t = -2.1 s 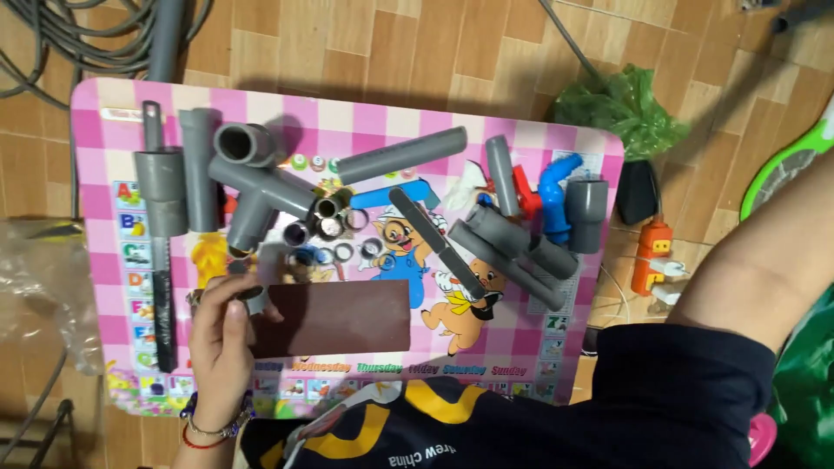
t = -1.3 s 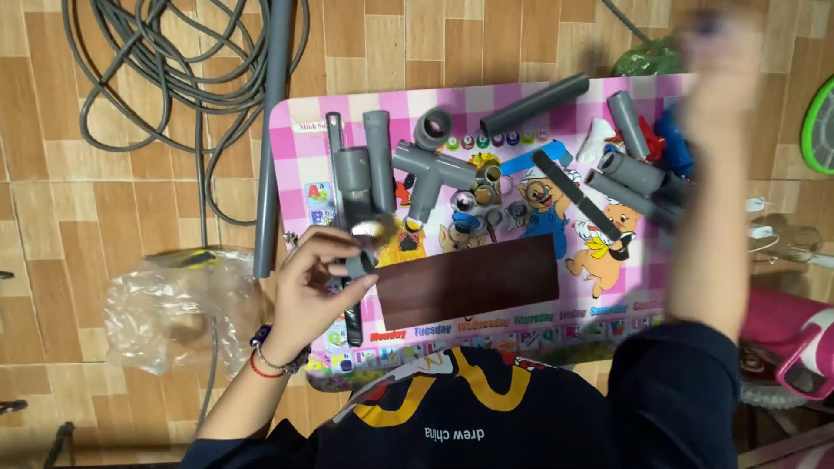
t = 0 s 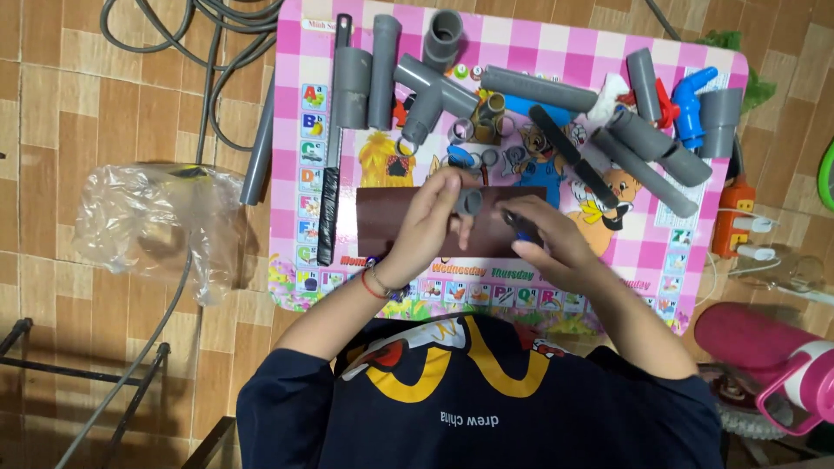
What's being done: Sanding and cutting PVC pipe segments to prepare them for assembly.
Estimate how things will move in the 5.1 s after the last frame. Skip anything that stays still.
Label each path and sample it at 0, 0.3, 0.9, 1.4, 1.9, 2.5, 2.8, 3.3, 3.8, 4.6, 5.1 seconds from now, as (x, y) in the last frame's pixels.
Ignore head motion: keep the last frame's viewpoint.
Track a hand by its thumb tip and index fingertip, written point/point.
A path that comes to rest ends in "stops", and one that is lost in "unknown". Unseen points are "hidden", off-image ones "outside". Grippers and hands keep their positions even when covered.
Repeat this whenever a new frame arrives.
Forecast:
short grey PVC pipe ring: (470, 201) (480, 200) (471, 206) (467, 206) (467, 208) (456, 190) (455, 182) (457, 180) (467, 198) stops
blue-handled cutting pliers: (520, 227) (504, 231) (501, 239) (498, 234) (497, 232) (522, 215) (531, 203) (529, 203) (493, 227) stops
left hand: (458, 180)/(480, 178) (474, 183)/(481, 177) (450, 191)/(473, 189) (457, 184)/(464, 195) (466, 183)/(461, 200) (450, 169)/(452, 183) (439, 162)/(444, 176) (444, 164)/(449, 174) (461, 173)/(467, 185) (465, 174)/(467, 190) (468, 177)/(464, 193)
right hand: (514, 241)/(501, 210) (507, 224)/(485, 208) (506, 242)/(474, 225) (484, 245)/(490, 221) (485, 246)/(486, 231) (515, 227)/(504, 211) (520, 216)/(540, 187) (514, 210)/(531, 181) (483, 241)/(484, 203) (492, 237)/(497, 204) (489, 235)/(491, 204)

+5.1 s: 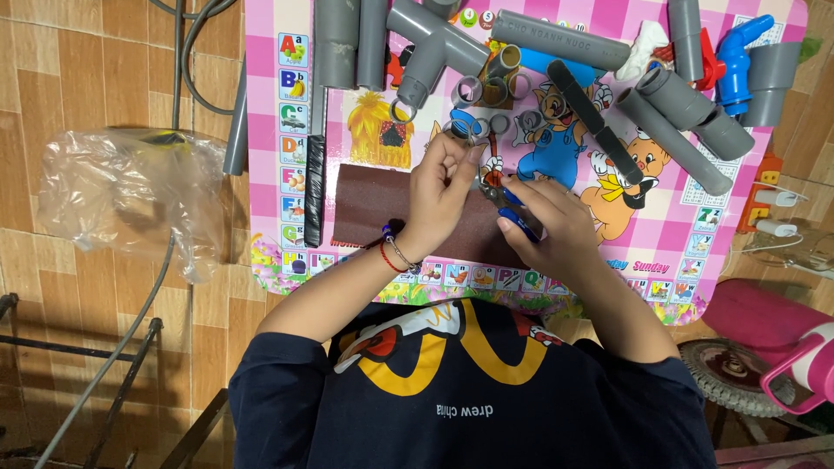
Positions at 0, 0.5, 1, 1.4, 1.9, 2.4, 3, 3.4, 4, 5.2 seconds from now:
short grey PVC pipe ring: (473, 177) (470, 176) (468, 173) (464, 169) (461, 169) (459, 169) (462, 170) (463, 171) (415, 142) (323, 115)
blue-handled cutting pliers: (509, 207) (501, 207) (497, 200) (495, 184) (496, 194) (495, 194) (497, 195) (496, 193) (448, 158) (364, 158)
left hand: (476, 151)/(470, 168) (468, 148)/(464, 170) (461, 143)/(464, 164) (446, 138)/(456, 158) (444, 141)/(453, 161) (444, 141)/(453, 158) (446, 142)/(453, 159) (448, 144)/(455, 161) (392, 117)/(406, 136) (329, 110)/(305, 99)
right hand: (497, 217)/(501, 181) (492, 217)/(490, 184) (489, 211)/(487, 180) (495, 190)/(490, 165) (489, 201)/(486, 177) (486, 201)/(487, 170) (485, 202)/(489, 168) (484, 201)/(488, 175) (442, 159)/(465, 150) (367, 106)/(351, 155)

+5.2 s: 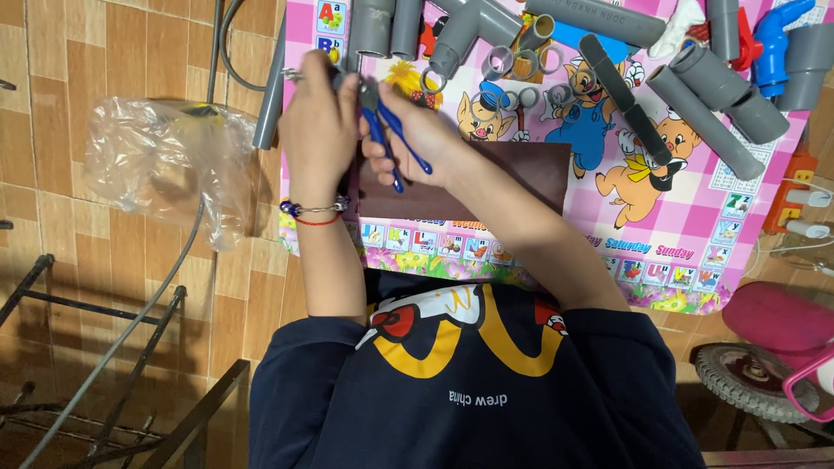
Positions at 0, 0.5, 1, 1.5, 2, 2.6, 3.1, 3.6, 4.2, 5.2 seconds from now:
short grey PVC pipe ring: (347, 85) (378, 91) (397, 104) (390, 100) (375, 94) (368, 91) stops
blue-handled cutting pliers: (386, 130) (424, 143) (428, 148) (422, 145) (412, 144) (411, 140) (411, 140) (407, 138) stops
left hand: (352, 80)/(329, 66) (384, 106)/(374, 66) (408, 122)/(398, 90) (400, 113)/(390, 85) (386, 104)/(376, 84) (382, 99)/(369, 81) (379, 99)/(369, 81) (374, 96)/(364, 77) stops
right hand: (391, 77)/(373, 127) (436, 104)/(390, 143) (439, 131)/(403, 147) (432, 125)/(401, 140) (419, 119)/(390, 140) (419, 116)/(389, 132) (418, 117)/(390, 137) (412, 110)/(385, 135) (413, 112)/(381, 130) (407, 111)/(378, 129)

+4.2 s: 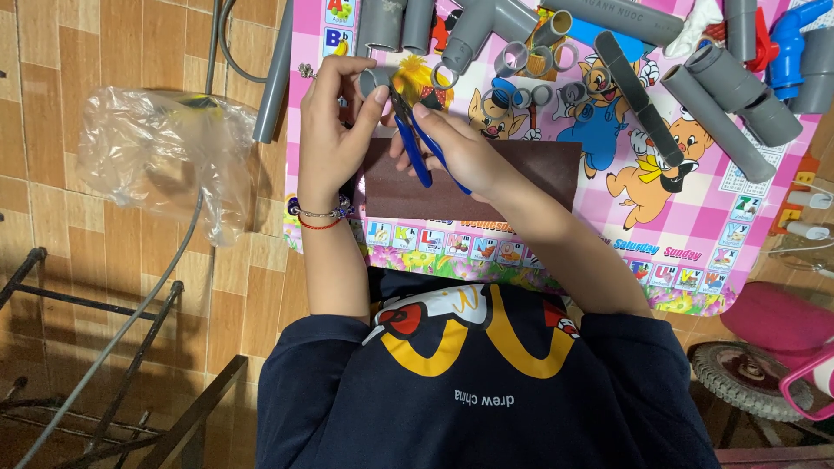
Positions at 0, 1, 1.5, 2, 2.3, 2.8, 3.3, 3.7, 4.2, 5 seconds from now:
short grey PVC pipe ring: (377, 83) (375, 82) (359, 81) (356, 83) (350, 77) (348, 78) (356, 86) (495, 117) (532, 157) (538, 163)
blue-handled cutting pliers: (414, 134) (410, 134) (394, 135) (384, 139) (376, 142) (370, 145) (377, 148) (513, 161) (573, 183) (575, 175)
brown sandpaper sheet: (470, 180) (470, 180) (470, 180) (470, 180) (470, 180) (470, 180) (470, 180) (485, 187) (520, 169) (520, 169)
left hand: (384, 92)/(374, 69) (383, 90)/(371, 68) (368, 86)/(356, 70) (362, 82)/(344, 74) (356, 81)/(337, 77) (354, 80)/(336, 81) (366, 84)/(346, 80) (494, 125)/(488, 93) (540, 170)/(539, 137) (530, 173)/(542, 141)
right hand: (423, 108)/(390, 125) (418, 107)/(386, 125) (398, 97)/(374, 132) (387, 92)/(372, 131) (377, 94)/(358, 131) (372, 93)/(345, 122) (382, 96)/(362, 116) (496, 147)/(486, 130) (545, 177)/(550, 159) (563, 141)/(566, 139)

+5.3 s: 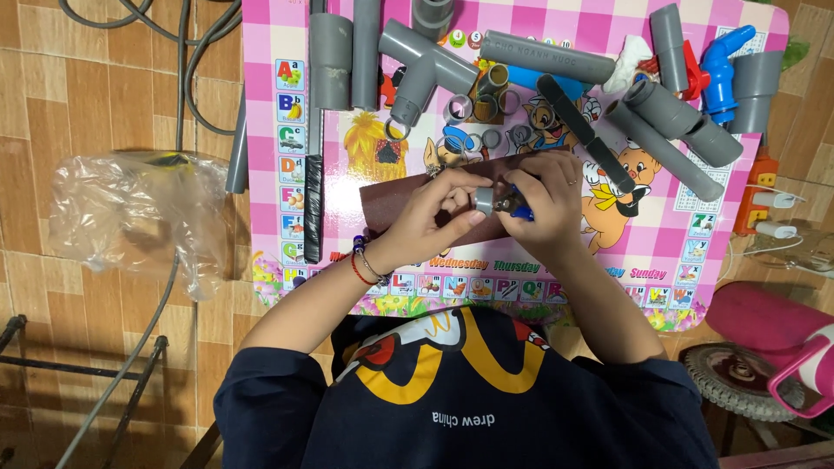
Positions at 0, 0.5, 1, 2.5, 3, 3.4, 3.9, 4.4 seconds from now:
short grey PVC pipe ring: (483, 201) (485, 201) (483, 216) (464, 189) (461, 189) (464, 191) (458, 187) (459, 185)
blue-handled cutting pliers: (516, 206) (517, 203) (522, 202) (504, 207) (499, 210) (500, 212) stops
brown sandpaper sheet: (467, 202) (467, 202) (467, 202) (467, 202) (467, 202) (467, 202) (461, 218) (458, 220)
left hand: (476, 211)/(485, 180) (472, 208)/(484, 181) (470, 209)/(490, 207) (457, 186)/(465, 216) (467, 193)/(465, 199) (475, 203)/(464, 191) (470, 189)/(457, 202) (461, 181)/(451, 210)
right hand: (503, 176)/(505, 171) (502, 173)/(501, 171) (518, 166)/(506, 168) (501, 215)/(496, 181) (497, 217)/(497, 198) (494, 224)/(500, 212) (492, 232)/(491, 221) (496, 236)/(490, 234)

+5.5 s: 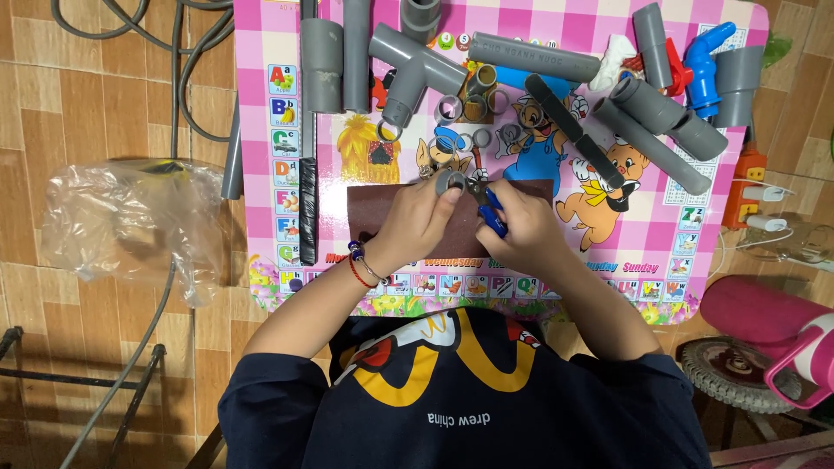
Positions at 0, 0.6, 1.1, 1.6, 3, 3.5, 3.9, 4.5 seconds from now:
left hand: (455, 188)/(456, 197) (449, 189)/(453, 207) (450, 193)/(453, 215) (462, 200)/(457, 184) (455, 190)/(455, 196) (459, 198)/(459, 189) (462, 202)/(461, 182) (450, 171)/(444, 196)
right hand: (482, 217)/(484, 207) (476, 230)/(478, 222) (478, 218)/(486, 201) (479, 216)/(486, 211) (475, 224)/(484, 209) (477, 221)/(490, 209) (478, 221)/(489, 212) (479, 222)/(483, 223)

